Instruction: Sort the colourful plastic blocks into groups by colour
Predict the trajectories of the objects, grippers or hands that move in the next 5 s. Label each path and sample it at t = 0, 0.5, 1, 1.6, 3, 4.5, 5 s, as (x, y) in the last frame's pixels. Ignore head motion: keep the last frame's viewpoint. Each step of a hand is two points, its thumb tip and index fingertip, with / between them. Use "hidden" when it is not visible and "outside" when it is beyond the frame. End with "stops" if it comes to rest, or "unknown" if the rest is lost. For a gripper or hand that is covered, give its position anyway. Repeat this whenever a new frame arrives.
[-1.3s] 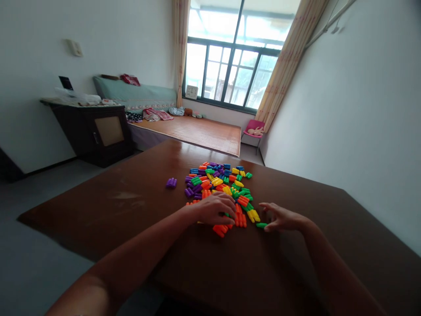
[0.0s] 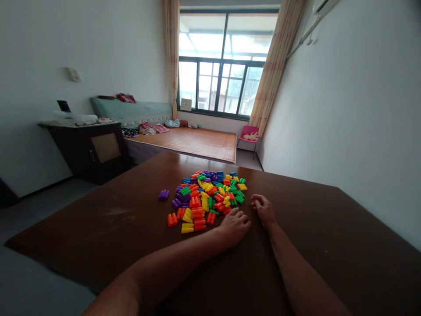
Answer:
blue plastic block: (234, 175) (234, 175) (234, 175) (234, 175) (234, 175) (265, 184) (266, 182)
left hand: (248, 228)/(248, 226) (242, 222)/(246, 218) (242, 223)/(245, 218) (242, 221)/(247, 217) (189, 176)/(191, 181) (186, 172)/(187, 177) (187, 172)/(189, 178)
right hand: (255, 200)/(253, 197) (236, 185)/(235, 183) (221, 175)/(219, 174) (244, 178)/(243, 175) (242, 180)/(237, 180) (266, 187)/(262, 181) (230, 182)/(227, 177)

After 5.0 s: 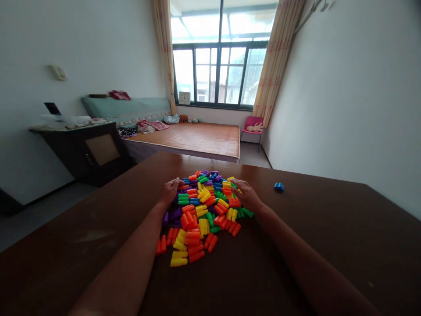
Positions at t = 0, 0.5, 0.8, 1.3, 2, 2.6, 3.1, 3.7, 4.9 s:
blue plastic block: hidden hidden (224, 183) (259, 185) (224, 191) (237, 184) (256, 188) (280, 182) (277, 182)
left hand: (181, 178)/(184, 184) (181, 179)/(184, 185) (181, 179)/(185, 185) (183, 178)/(184, 185) (186, 180)/(191, 183) (186, 176)/(190, 178) (173, 182)/(174, 180) (175, 184)/(176, 182) (175, 184)/(176, 183)
right hand: (234, 188)/(229, 181) (219, 187)/(219, 182) (224, 185)/(224, 181) (268, 188)/(264, 187) (224, 195)/(217, 190) (239, 186)/(231, 183) (256, 194)/(254, 185) (279, 185)/(283, 181) (278, 188)/(278, 179)

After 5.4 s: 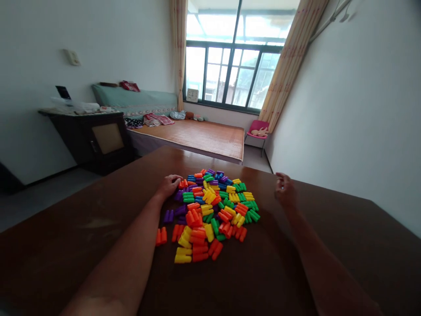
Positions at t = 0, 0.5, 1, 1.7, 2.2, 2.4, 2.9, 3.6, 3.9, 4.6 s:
blue plastic block: (224, 180) (219, 177) (248, 185) (297, 198) (291, 193) stops
blue plastic block: hidden hidden hidden hidden hidden hidden (230, 181) (298, 192) (290, 192) (293, 194)
right hand: (278, 184)/(275, 176) (219, 180)/(215, 176) unknown

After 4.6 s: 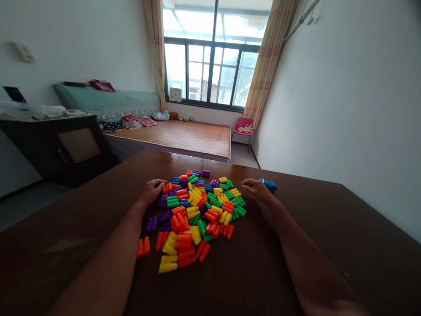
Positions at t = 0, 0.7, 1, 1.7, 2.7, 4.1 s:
green plastic block: hidden (238, 180) (288, 191) (290, 190) hidden (295, 195)
green plastic block: hidden hidden hidden hidden (262, 177) (300, 197)
right hand: (244, 186)/(243, 185) (243, 183)/(243, 179) (288, 185)/(292, 188) (288, 191)/(292, 189) (267, 178)/(268, 177) (293, 195)/(301, 193)

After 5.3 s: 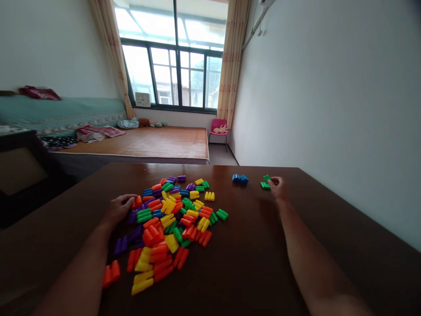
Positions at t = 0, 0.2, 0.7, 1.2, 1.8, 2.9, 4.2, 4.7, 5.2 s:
green plastic block: (266, 177) (280, 189) (277, 188) (272, 186) (274, 187) (274, 187) (274, 187) (274, 187) hidden
green plastic block: (214, 218) (214, 218) (214, 218) (214, 218) (214, 218) (214, 218) (218, 220) (272, 176) (268, 183)
right hand: (266, 178)/(268, 180) (282, 186)/(284, 189) (279, 191)/(278, 187) (272, 184)/(272, 179) (230, 212)/(225, 203) (253, 181)/(252, 176) (219, 227)/(213, 215) (272, 175)/(274, 178) (273, 182)/(276, 187)

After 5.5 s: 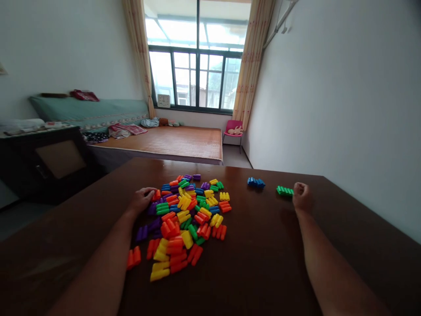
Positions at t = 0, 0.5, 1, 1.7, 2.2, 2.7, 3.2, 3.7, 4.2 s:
blue plastic block: (214, 210) (214, 210) (238, 199) (253, 194) (251, 188) (247, 191) stops
orange plastic block: (134, 257) (134, 257) (134, 257) (122, 260) stops
right hand: (294, 183)/(295, 184) (218, 208)/(216, 206) (242, 203)/(235, 197) (254, 196)/(255, 194) (253, 191)/(252, 189) (216, 194)/(215, 193) (193, 208)/(187, 204) (168, 216)/(170, 209) unknown

